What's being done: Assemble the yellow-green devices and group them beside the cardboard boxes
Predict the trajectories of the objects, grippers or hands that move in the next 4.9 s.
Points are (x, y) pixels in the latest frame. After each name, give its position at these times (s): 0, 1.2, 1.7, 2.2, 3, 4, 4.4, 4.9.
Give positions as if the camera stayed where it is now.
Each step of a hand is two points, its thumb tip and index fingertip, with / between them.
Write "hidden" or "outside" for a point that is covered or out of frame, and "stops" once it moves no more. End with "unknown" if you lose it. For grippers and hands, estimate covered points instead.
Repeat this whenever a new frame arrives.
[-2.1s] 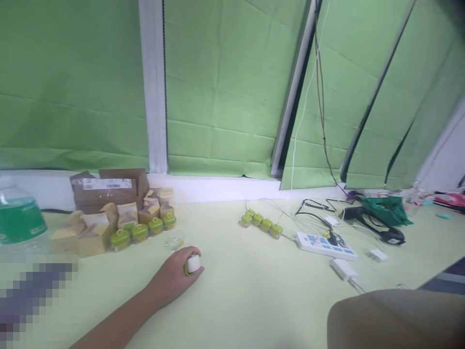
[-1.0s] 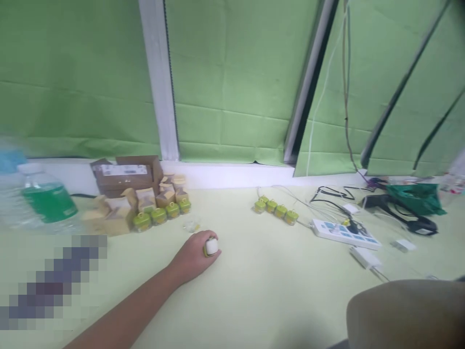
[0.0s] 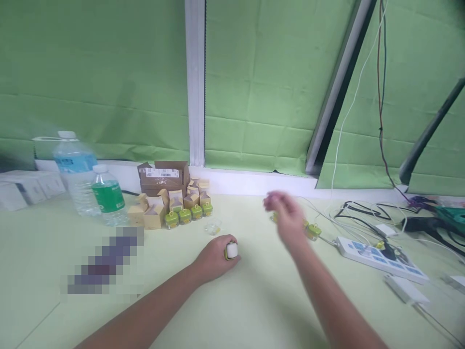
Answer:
yellow-green lid with white insert: (231, 251) (244, 232) (241, 233) (234, 246) (192, 223) (182, 220) stops
clear plastic cup: (213, 229) (213, 229) (229, 242) (231, 250) (192, 229) (183, 226) (181, 230) (181, 230)
left hand: (238, 257)/(236, 250) (219, 228)/(212, 212) (233, 253)/(235, 230) (235, 257)/(239, 233) (192, 229)/(193, 221) (184, 228)/(179, 221) (225, 241)/(222, 236) (241, 260)/(233, 274)

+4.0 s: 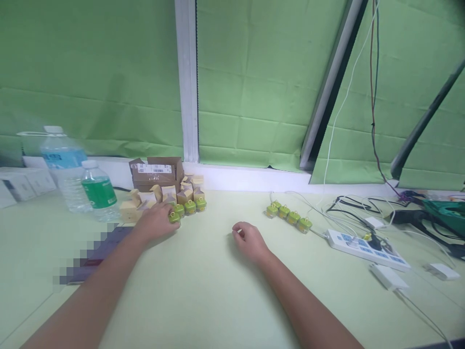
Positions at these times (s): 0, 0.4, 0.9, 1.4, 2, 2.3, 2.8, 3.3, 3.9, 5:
yellow-green lid: (272, 208) (271, 209) (269, 210) (257, 221) (251, 225) (251, 225) (251, 225) (251, 225) (229, 243) (246, 231)
clear plastic cup: (272, 213) (270, 214) (268, 215) (256, 227) (250, 231) (250, 231) (250, 231) (250, 231) (227, 249) (216, 234)
yellow-green device with clear base: (276, 206) (276, 206) (276, 206) (276, 206) (274, 207) (265, 209) (287, 225) (291, 226) stops
left hand: (177, 222)/(172, 216) (216, 234)/(213, 229) (232, 252)/(224, 265) (232, 250)/(222, 264) (230, 250)/(219, 262) (230, 251)/(219, 263) (230, 251)/(219, 263) (229, 250)/(222, 260) (224, 233)/(225, 236) (222, 235)/(222, 216)
right hand: (237, 233)/(232, 233) (259, 216)/(258, 210) (269, 215)/(270, 207) (260, 213)/(258, 219) (272, 208)/(271, 206) (266, 209)/(263, 210) (291, 222)/(289, 226) (260, 216)/(261, 213) (231, 235)/(225, 239) (244, 221)/(243, 226)

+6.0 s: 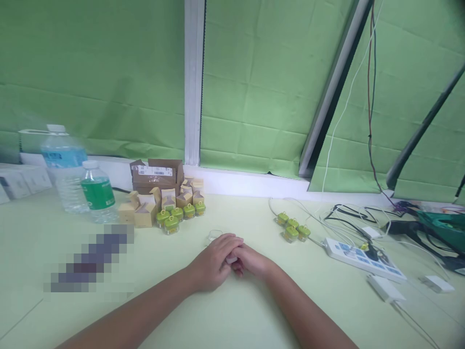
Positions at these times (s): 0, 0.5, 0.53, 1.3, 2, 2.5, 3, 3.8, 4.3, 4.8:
white insert block: (232, 259) (231, 258) (231, 258) (245, 237) hidden hidden hidden hidden hidden hidden
left hand: (224, 263)/(244, 245) (225, 263)/(244, 243) (225, 263)/(244, 243) (230, 249)/(232, 236) (231, 252)/(233, 237) (231, 244)/(231, 228) (231, 248)/(232, 229) (231, 249)/(234, 231) (230, 251)/(234, 234) (229, 247)/(232, 232)
right hand: (232, 260)/(232, 257) (231, 259)/(229, 257) (231, 258)/(228, 256) (242, 240)/(243, 232) (238, 240)/(237, 234) (232, 240)/(229, 237) (234, 239)/(234, 239) (237, 237)/(238, 236) (234, 239)/(234, 241) (229, 245)/(224, 239)

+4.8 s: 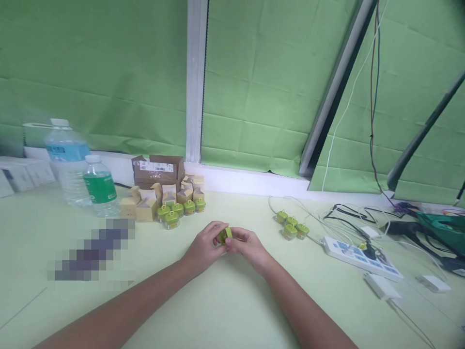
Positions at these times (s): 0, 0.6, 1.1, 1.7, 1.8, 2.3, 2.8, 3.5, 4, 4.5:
small yellow-green pin: hidden hidden hidden (236, 230) (235, 231) (230, 234) (226, 241) hidden hidden hidden
left hand: (228, 242)/(231, 228) (231, 248)/(237, 236) (219, 247)/(233, 240) (230, 245)/(227, 229) (229, 244)/(225, 230) (228, 242)/(227, 232) (225, 245)/(232, 236) (221, 248)/(232, 233) (222, 249)/(231, 230) (224, 247)/(231, 229)
right hand: (228, 240)/(223, 234) (225, 242)/(232, 236) (225, 246)/(223, 247) (239, 230)/(240, 233) (238, 230)/(239, 233) (230, 236)/(230, 236) (229, 245)/(224, 249) (230, 244)/(223, 249) (231, 244)/(225, 250) (231, 242)/(222, 243)

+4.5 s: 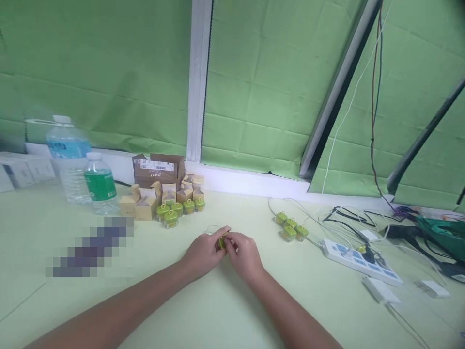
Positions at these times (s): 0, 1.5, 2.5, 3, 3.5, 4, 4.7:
white insert block: hidden hidden hidden hidden (236, 232) (229, 233) (226, 237)
left hand: (223, 247)/(230, 229) (229, 248)/(235, 231) (236, 247)/(236, 232) (234, 244)/(234, 229) (229, 240)/(227, 225) (225, 243)/(225, 228) (222, 243)/(223, 229)
right hand: (230, 243)/(221, 244) (228, 237)/(231, 233) (225, 237)/(226, 241) (235, 231)/(233, 234) (234, 237)/(235, 230) (226, 234)/(225, 232) (223, 240)/(222, 237)

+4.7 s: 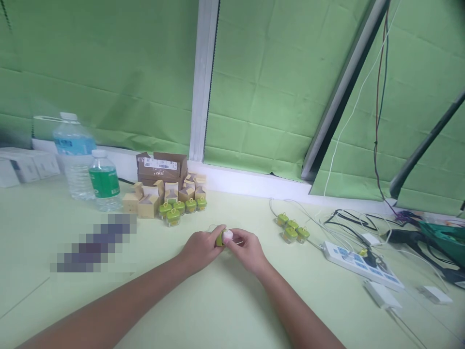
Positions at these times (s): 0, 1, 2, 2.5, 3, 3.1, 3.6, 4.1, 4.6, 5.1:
yellow-green lid: (220, 238) (220, 240) (219, 241) (221, 239) (228, 231) (228, 233) (231, 235) (234, 233) (235, 237) (247, 226)
white insert block: (227, 237) (227, 238) (226, 237) (228, 235) (227, 235) (222, 236) (223, 236) (228, 233) (228, 238) (242, 227)
left hand: (223, 242)/(225, 229) (225, 245)/(228, 235) (225, 245)/(227, 234) (229, 244)/(230, 229) (225, 242)/(228, 227) (226, 242)/(227, 228) (229, 244)/(228, 228) (228, 240)/(230, 229) (229, 241)/(230, 231) (214, 228)/(214, 214)
right hand: (225, 240)/(223, 237) (227, 241)/(223, 235) (225, 241)/(224, 234) (226, 238)/(223, 235) (223, 240)/(229, 235) (226, 237)/(231, 238) (235, 227)/(232, 232) (234, 227)/(233, 235) (234, 231)/(234, 238) (250, 219)/(248, 226)

